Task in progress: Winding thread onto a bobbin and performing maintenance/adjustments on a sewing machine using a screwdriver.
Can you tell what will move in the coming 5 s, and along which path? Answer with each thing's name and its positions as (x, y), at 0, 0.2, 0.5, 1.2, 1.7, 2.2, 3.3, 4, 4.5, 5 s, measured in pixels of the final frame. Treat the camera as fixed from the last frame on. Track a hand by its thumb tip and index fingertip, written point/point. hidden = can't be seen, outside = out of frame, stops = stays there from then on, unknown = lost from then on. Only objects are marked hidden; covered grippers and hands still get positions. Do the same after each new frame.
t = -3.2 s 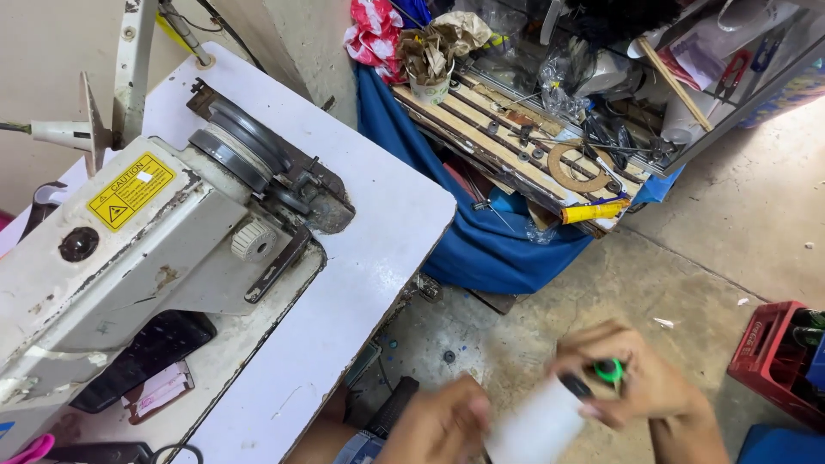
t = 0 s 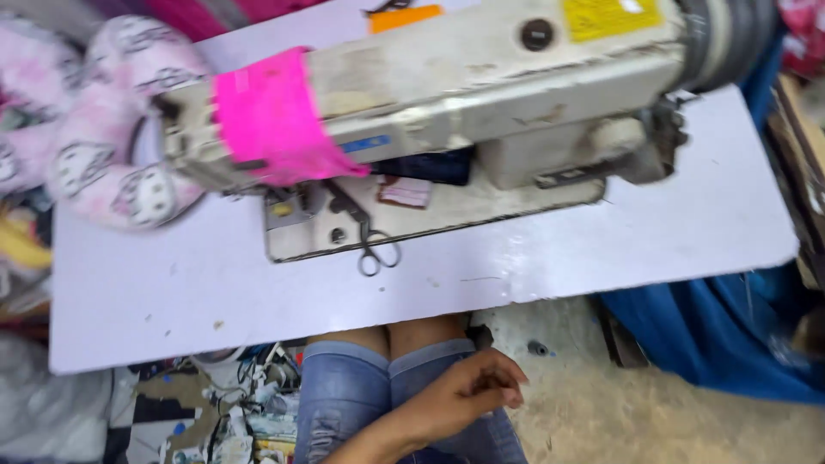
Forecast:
green-handled screwdriver: hidden (740, 377) (432, 392) (322, 255) (321, 313) (319, 300) (342, 306) (342, 313) (336, 311) (342, 314)
bobbin with white thread: hidden hidden (379, 375) (237, 320) (214, 310) (205, 303) (290, 300) (283, 312) hidden hidden
metal bobbin case: (338, 236) (338, 236) (338, 236) (329, 237) (312, 299) (313, 288) (337, 299) (326, 307) (321, 305) (328, 305)
left hand: (514, 390)/(520, 374) (461, 389)/(476, 370) (350, 386)/(380, 363) (224, 329)/(249, 305) (222, 323)/(187, 280) (221, 315)/(169, 277) (268, 308)/(228, 262) (250, 304)/(219, 268) (247, 317)/(203, 292) (236, 310)/(192, 310)

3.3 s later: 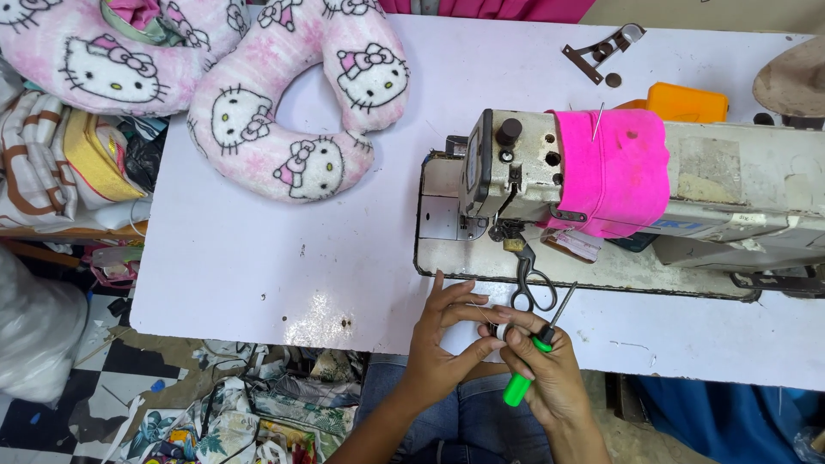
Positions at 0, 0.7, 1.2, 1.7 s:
green-handled screwdriver: (539, 345) (546, 355) stops
left hand: (502, 341)/(470, 285) (492, 336)/(464, 289) (492, 350)/(469, 318) (479, 340)/(438, 330)
right hand: (512, 332)/(497, 312) (507, 348)/(499, 324) (511, 342)/(509, 323) (511, 342)/(511, 324)

